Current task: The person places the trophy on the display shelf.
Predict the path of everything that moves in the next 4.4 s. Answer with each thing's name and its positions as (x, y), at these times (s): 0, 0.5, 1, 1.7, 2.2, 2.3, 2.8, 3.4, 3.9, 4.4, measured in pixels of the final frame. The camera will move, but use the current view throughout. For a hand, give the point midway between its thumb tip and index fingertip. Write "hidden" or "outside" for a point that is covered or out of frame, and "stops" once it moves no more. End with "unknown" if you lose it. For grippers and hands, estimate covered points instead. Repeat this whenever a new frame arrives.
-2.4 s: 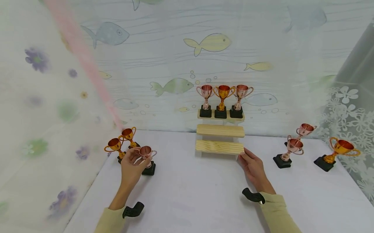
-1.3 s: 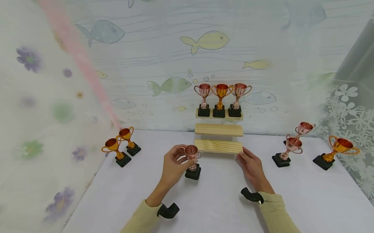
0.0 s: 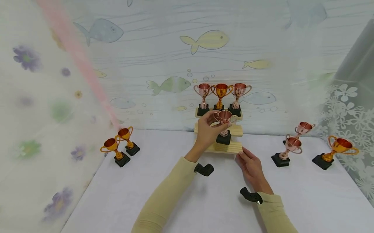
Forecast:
rose-bronze trophy with black base: (224, 126) (231, 119) (235, 117) stops
left hand: (225, 118) (232, 111) (236, 109) (239, 109) (223, 116) (216, 120) (140, 148) (107, 148) (109, 145) (110, 145)

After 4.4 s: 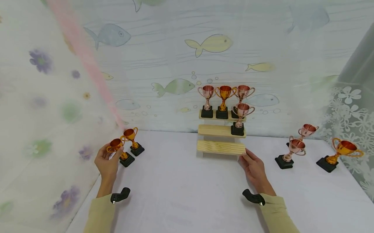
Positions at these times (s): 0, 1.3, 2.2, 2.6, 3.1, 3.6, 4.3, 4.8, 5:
gold trophy with black base: (121, 152) (136, 156) (205, 162) (215, 149) (219, 120) (220, 119) stops
left hand: (115, 145) (131, 149) (205, 155) (214, 141) (218, 112) (219, 109) (222, 109) (214, 116) (205, 123)

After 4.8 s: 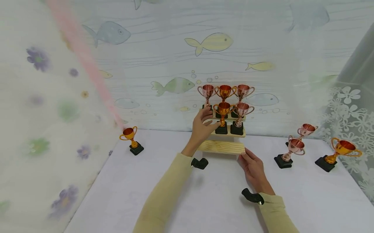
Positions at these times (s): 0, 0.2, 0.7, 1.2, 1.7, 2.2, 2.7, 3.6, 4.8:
gold trophy with black base: (132, 141) (132, 141) (132, 141) (132, 141) (132, 141) (132, 141) (132, 142) (138, 140) (196, 130)
left hand: (213, 115) (204, 122) (178, 144) (143, 157) (128, 147) (126, 136) (128, 134) (134, 132) (193, 121)

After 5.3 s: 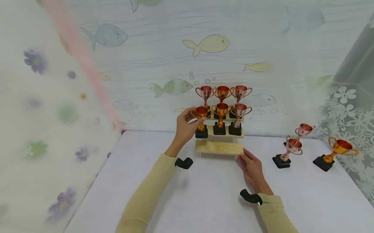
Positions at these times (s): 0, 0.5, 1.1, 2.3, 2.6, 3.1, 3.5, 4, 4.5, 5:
left hand: (200, 113) (202, 110) (203, 109) (187, 141) (191, 147) (195, 147) stops
right hand: (241, 150) (242, 150) (241, 151) (242, 155) (254, 164) (285, 168) (293, 154) (291, 146) (289, 144) (289, 144)

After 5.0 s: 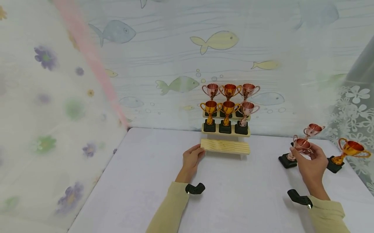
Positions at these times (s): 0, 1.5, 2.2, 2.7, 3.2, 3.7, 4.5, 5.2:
rose-bronze trophy with black base: (295, 153) (250, 146) (224, 139) (215, 135) (211, 133) stops
right hand: (296, 144) (251, 139) (224, 132) (214, 128) (210, 125) (210, 125) (216, 130) (260, 146)

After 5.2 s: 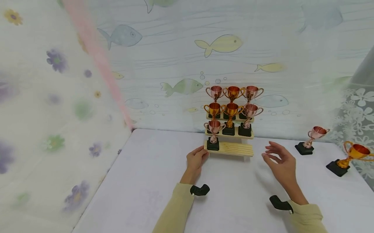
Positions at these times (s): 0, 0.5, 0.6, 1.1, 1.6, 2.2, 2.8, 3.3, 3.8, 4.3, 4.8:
gold trophy with black base: (349, 160) (349, 160) (349, 160) (349, 160) (348, 160) (349, 161) (336, 161) (312, 156) (278, 149) (253, 144) (236, 140)
right hand: (264, 148) (325, 162) (336, 165) (365, 162) (360, 152) (365, 156) (347, 150) (316, 145) (281, 141) (255, 137) (237, 132)

